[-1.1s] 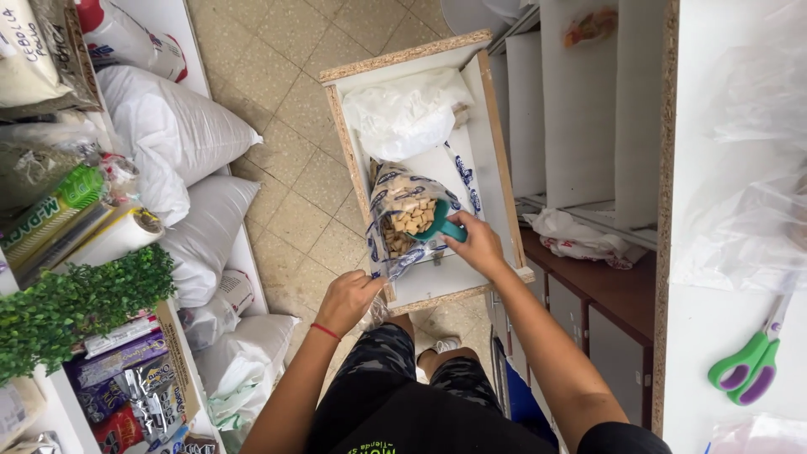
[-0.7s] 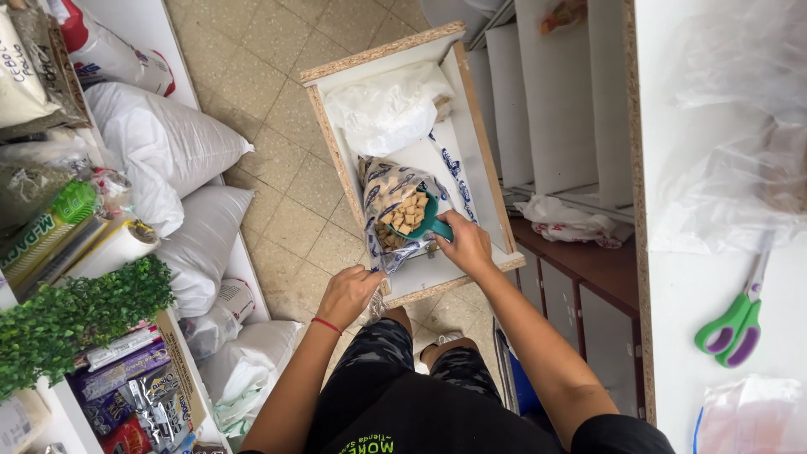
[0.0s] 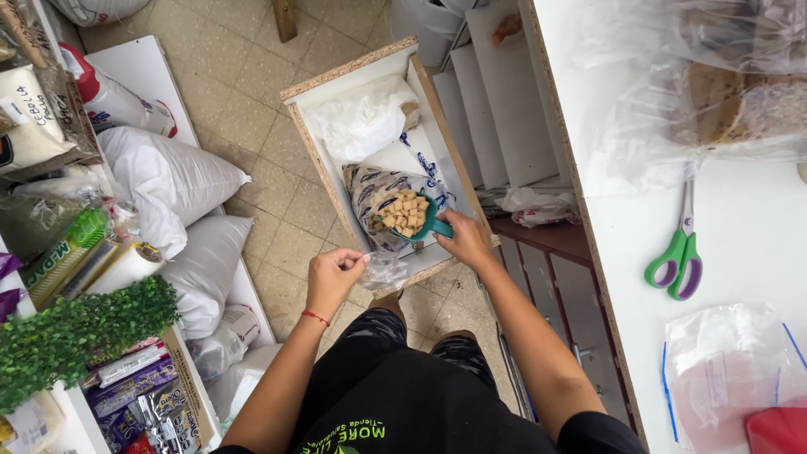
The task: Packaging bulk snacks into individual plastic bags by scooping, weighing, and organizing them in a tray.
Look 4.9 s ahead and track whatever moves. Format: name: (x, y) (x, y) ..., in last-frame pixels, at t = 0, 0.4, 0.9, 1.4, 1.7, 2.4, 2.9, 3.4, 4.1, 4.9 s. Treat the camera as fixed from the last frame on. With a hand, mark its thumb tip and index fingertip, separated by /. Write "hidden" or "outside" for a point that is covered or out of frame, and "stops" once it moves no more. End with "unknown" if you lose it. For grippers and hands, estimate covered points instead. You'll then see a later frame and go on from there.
teal plastic scoop: (416, 216) (418, 214) (439, 224) (439, 223) (455, 227) (489, 263) (628, 398) outside outside outside
small clear plastic bag: (383, 270) (381, 262) (396, 261) (399, 265) (406, 256) (401, 215) (608, 284) (771, 447) outside outside
left hand: (366, 262)/(364, 260) (361, 258)/(354, 255) (365, 262)/(388, 255) (381, 272)/(400, 259) (393, 249)/(403, 241) (380, 223)/(399, 212) (576, 263)/(642, 258) (745, 414)/(789, 433) outside outside
right hand: (439, 237)/(439, 221) (439, 235)/(441, 219) (462, 252)/(466, 235) (464, 248)/(466, 233) (477, 258)/(482, 240) (507, 301)/(518, 282) outside/(663, 449) outside outside outside

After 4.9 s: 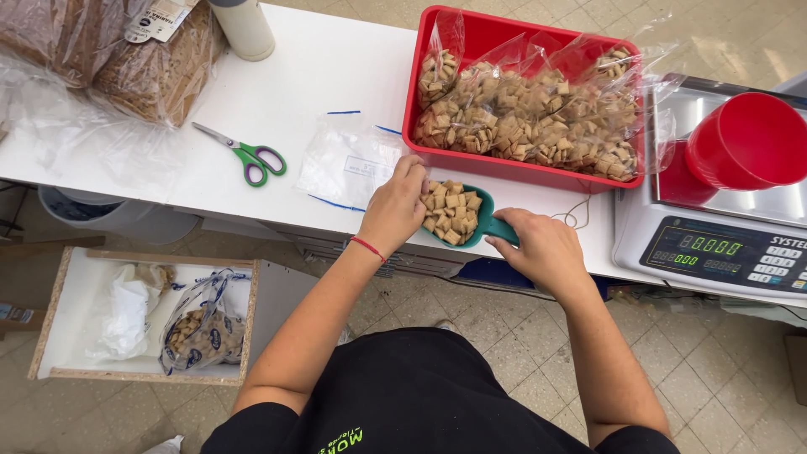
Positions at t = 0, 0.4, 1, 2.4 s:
teal plastic scoop: (462, 214) (458, 207) (452, 208) (475, 197)
small clear plastic bag: (427, 202) (420, 199) (427, 206) (450, 196)
left hand: (411, 202)/(422, 192) (405, 204)/(411, 185) (410, 221)/(419, 171) (431, 213)/(445, 167)
right hand: (494, 243)/(496, 218) (488, 239)/(489, 213) (486, 230)/(486, 206) (508, 213)/(510, 192)

